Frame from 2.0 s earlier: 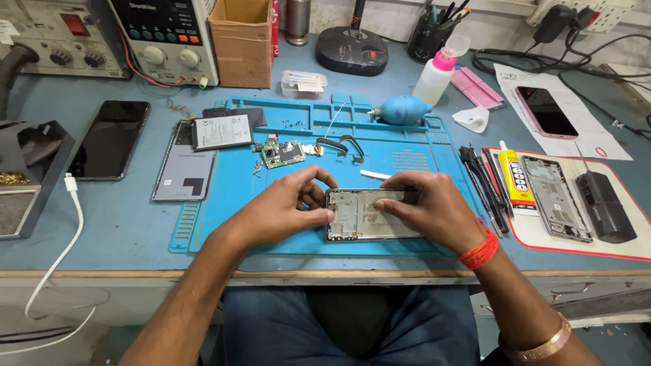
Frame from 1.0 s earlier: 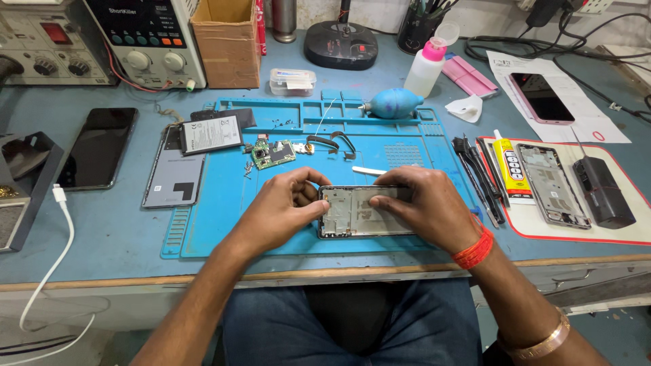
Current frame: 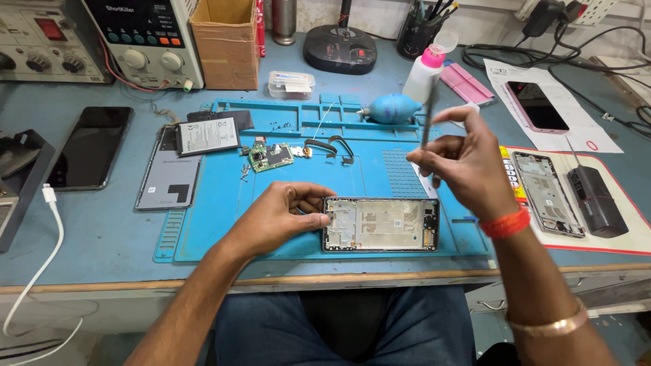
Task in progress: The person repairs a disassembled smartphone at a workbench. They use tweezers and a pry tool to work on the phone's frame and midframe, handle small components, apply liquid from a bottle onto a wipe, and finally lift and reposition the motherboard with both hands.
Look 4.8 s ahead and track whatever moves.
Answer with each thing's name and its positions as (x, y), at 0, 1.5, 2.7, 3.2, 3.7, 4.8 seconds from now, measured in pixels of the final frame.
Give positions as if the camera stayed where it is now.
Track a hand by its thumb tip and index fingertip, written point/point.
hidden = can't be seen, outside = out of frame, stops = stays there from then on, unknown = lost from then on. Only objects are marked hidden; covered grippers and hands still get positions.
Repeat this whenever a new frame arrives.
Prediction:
silver metal tweezers: (428, 117) (388, 201) (387, 194) (388, 193) (390, 193) (394, 189)
right hand: (414, 155)/(431, 126) (353, 208)/(357, 202) (352, 202)/(356, 195) (352, 200)/(356, 196) (355, 202)/(358, 196) (360, 198)/(366, 191)

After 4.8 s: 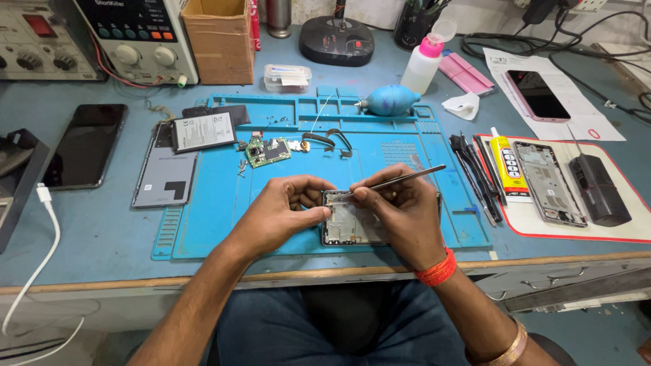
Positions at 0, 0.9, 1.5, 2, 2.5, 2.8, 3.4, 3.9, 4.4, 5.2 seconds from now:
silver metal tweezers: (393, 181) (390, 188) (389, 190) (393, 186) (392, 183) (390, 179) (388, 172) (382, 166) (385, 172) (384, 172)
right hand: (360, 191)/(366, 185) (357, 197)/(362, 191) (355, 195)/(361, 193) (356, 196)/(362, 187) (358, 194)/(362, 186) (356, 189)/(363, 185) stops

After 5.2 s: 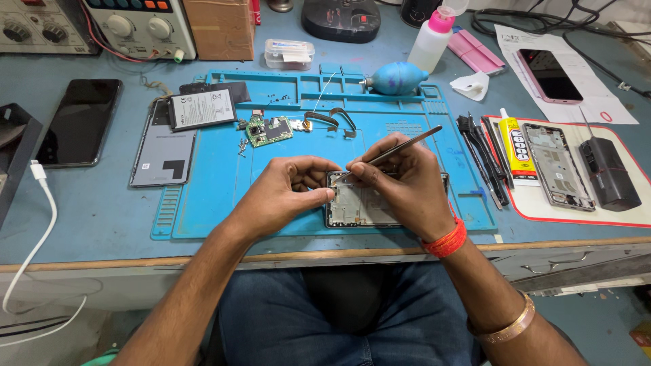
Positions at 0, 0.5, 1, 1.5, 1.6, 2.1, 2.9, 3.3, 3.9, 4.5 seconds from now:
silver metal tweezers: (389, 154) (388, 154) (391, 154) (389, 154) (388, 153) (387, 151) (388, 153) (406, 149) (514, 140) (493, 139)
left hand: (335, 194)/(341, 171) (334, 194)/(341, 171) (335, 194)/(342, 173) (334, 194)/(340, 172) (334, 194)/(340, 171) (335, 194)/(341, 171) (335, 181)/(337, 176) (333, 181)/(336, 175) (331, 180)/(335, 173) (328, 179)/(334, 173)
right hand: (357, 167)/(363, 161) (357, 167)/(365, 162) (360, 166)/(366, 161) (356, 168)/(364, 163) (357, 167)/(364, 163) (354, 168)/(363, 162) (352, 174)/(362, 168) (369, 163)/(379, 151) (457, 136)/(477, 128) (458, 132)/(468, 127)

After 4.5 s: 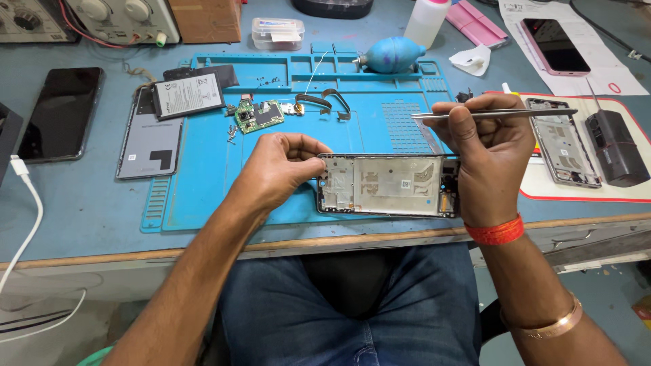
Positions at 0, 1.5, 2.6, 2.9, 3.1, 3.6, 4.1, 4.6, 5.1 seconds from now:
phone display frame with exposed metal interior: (387, 185) (382, 186) (382, 192) stops
silver metal tweezers: (494, 115) (476, 121) (399, 155) (396, 155) stops
left hand: (324, 164)/(330, 157) (326, 163)/(334, 149) (327, 178)/(335, 153) (328, 178)/(335, 154) (328, 179)/(336, 155) (328, 180)/(334, 157) (333, 169)/(336, 157) stops
right hand: (458, 109)/(468, 104) (446, 116)/(452, 114) (361, 162)/(371, 156) (361, 164)/(369, 157) (360, 164)/(368, 157) (358, 163)/(364, 158) stops

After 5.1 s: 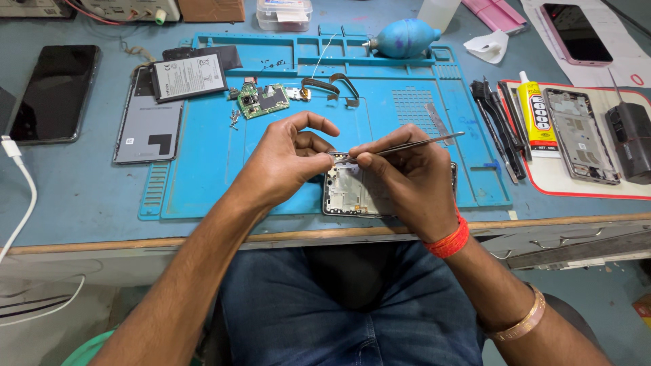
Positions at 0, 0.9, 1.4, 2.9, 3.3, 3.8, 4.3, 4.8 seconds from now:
silver metal tweezers: (402, 146) (398, 145) (418, 142) (400, 146) (400, 146) (399, 147) (407, 145) (407, 143)
right hand: (363, 156)/(370, 149) (361, 157)/(368, 151) (377, 145)/(391, 137) (360, 156)/(371, 148) (361, 157)/(370, 149) (360, 158)/(369, 152) (368, 152)/(382, 144) (369, 149)/(382, 141)

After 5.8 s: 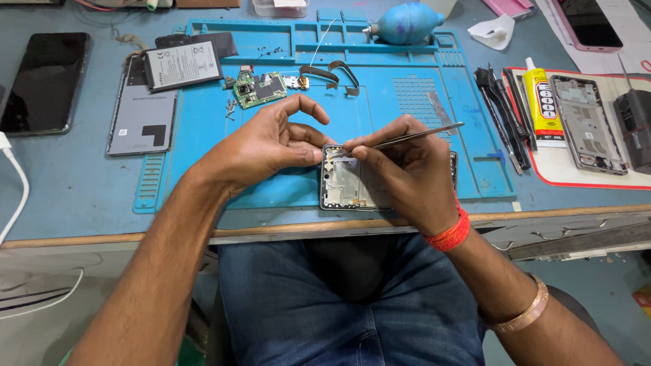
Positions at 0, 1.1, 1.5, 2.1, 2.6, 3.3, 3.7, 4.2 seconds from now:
silver metal tweezers: (401, 139) (398, 137) (400, 134) (397, 137) (397, 137) (425, 123) (489, 98) (551, 79)
left hand: (321, 155)/(326, 123) (324, 154)/(324, 127) (323, 153)/(322, 126) (324, 153)/(323, 128) (324, 153)/(323, 128) (333, 160)/(328, 128) (329, 152)/(322, 123) (329, 195)/(338, 132)
right hand: (361, 149)/(368, 141) (361, 148)/(369, 142) (361, 146)/(370, 139) (358, 148)/(365, 142) (359, 147)/(365, 141) (386, 124)/(394, 119) (477, 90)/(471, 88) (514, 84)/(498, 81)

